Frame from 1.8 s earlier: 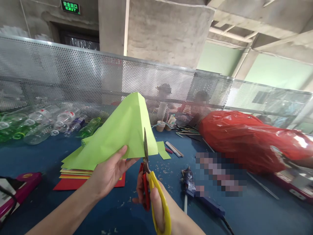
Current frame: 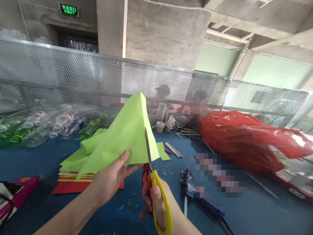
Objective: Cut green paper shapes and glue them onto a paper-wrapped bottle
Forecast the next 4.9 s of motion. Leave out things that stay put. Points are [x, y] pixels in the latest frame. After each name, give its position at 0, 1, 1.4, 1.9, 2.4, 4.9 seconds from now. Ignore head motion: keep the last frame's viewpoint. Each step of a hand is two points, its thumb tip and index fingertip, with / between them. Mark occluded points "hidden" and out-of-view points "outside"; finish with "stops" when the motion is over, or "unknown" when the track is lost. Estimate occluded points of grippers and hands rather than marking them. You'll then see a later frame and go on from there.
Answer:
red and yellow scissors: [151, 171] [156, 169] [158, 169] [159, 169] [160, 168] [169, 196]
large green paper sheet: [124, 137] [130, 145] [131, 145] [132, 145] [132, 145] [125, 189]
left hand: [131, 150]/[130, 138] [138, 156]/[145, 149] [139, 158]/[148, 154] [140, 159]/[149, 157] [141, 159]/[146, 149] [138, 140]/[143, 135]

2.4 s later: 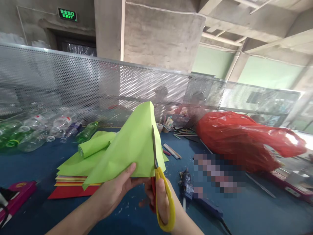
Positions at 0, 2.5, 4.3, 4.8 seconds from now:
red and yellow scissors: [157, 170] [167, 198] hidden hidden
large green paper sheet: [130, 148] [123, 192] [120, 192] [121, 192]
left hand: [138, 161]/[144, 151] [136, 142]/[141, 137] [133, 143]/[139, 139] [133, 143]/[139, 139]
right hand: [156, 176]/[146, 187] [171, 214]/[156, 192] unknown

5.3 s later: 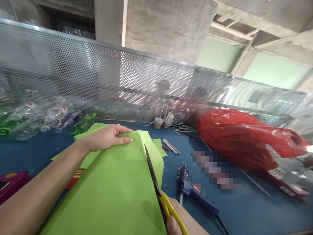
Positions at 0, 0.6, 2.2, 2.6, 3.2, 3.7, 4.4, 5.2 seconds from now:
red and yellow scissors: [161, 195] [161, 191] hidden [161, 190] [158, 188] [157, 187] stops
large green paper sheet: [116, 189] [117, 191] [117, 191] [117, 191] [111, 194] [113, 195] [111, 195] [109, 196]
left hand: [133, 140]/[140, 135] [136, 144]/[143, 139] [137, 144]/[144, 135] [137, 142]/[141, 137] [139, 142]/[137, 150] [141, 144]/[138, 151] [141, 146]/[138, 151] [141, 147]/[138, 151]
right hand: [166, 216]/[145, 195] [164, 211]/[149, 185] unknown

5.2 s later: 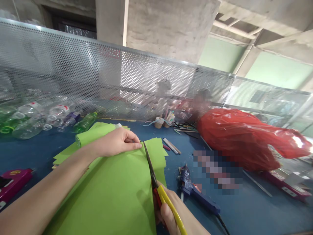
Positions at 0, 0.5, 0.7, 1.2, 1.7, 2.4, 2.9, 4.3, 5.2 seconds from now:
red and yellow scissors: [157, 187] [157, 185] [157, 184] [157, 184] [156, 182] [156, 180] [156, 175] [147, 157] [152, 155]
large green paper sheet: [112, 194] [112, 194] [111, 194] [112, 193] [112, 194] [110, 193] [99, 190] [71, 199] [71, 199]
long green paper strip: hidden hidden hidden hidden hidden [149, 146] [145, 173] hidden [157, 188]
small green paper piece: [164, 150] [164, 150] [164, 150] [164, 150] [164, 150] [164, 150] [164, 150] [164, 150] [157, 145]
left hand: [142, 146]/[139, 151] [143, 150]/[139, 151] [143, 150]/[139, 151] [143, 145]/[140, 151] [142, 146]/[140, 152] [142, 145]/[140, 151] [128, 136]/[126, 139] unknown
right hand: [162, 204]/[143, 192] [161, 201]/[150, 202] [161, 201]/[152, 206] [161, 201]/[143, 192] [161, 204]/[141, 178] [157, 194]/[152, 199] [149, 182]/[153, 192] [151, 161]/[152, 156] [156, 145]/[156, 142]

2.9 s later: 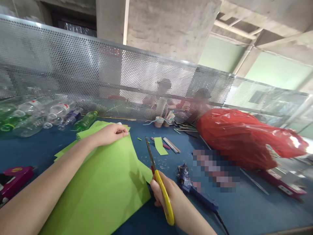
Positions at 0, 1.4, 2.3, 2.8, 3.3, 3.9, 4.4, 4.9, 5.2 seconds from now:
red and yellow scissors: [156, 173] [147, 155] [151, 153] stops
large green paper sheet: [100, 186] [74, 194] stops
long green paper strip: [145, 171] hidden [157, 186] [154, 185] [154, 184] [154, 180] [141, 165] [140, 165] [140, 169]
blue hot glue gun: [190, 187] [190, 187] [190, 187] [190, 187] [193, 184] [189, 176] [186, 171] stops
right hand: [149, 179]/[153, 189] [151, 159]/[152, 154] [156, 144]/[156, 141] [166, 148]/[168, 146] [198, 191]/[190, 180] [172, 184]/[170, 171] [145, 180]/[144, 168] [147, 173]/[140, 170] [145, 173]/[140, 171]

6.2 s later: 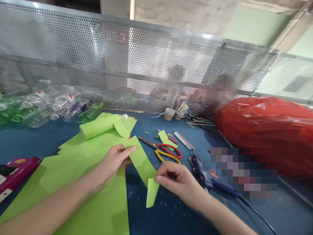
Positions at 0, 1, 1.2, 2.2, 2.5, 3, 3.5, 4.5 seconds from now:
long green paper strip: [145, 168] [148, 203] [152, 203] [158, 219] [156, 211] [155, 208] [154, 209] [155, 211]
purple pen-shaped tool: [173, 140] [173, 140] [173, 139] [164, 162] stops
left hand: [140, 146]/[142, 147] [153, 186]/[151, 186] [157, 196]/[154, 192] [151, 172]/[152, 175] [153, 172]/[157, 170] [151, 171]/[158, 167] [151, 173]/[160, 165] [156, 171]/[160, 165]
right hand: [154, 178]/[159, 183] [172, 139]/[174, 138] [171, 138]/[172, 135] [145, 164]/[153, 164] [146, 155]/[155, 165] stops

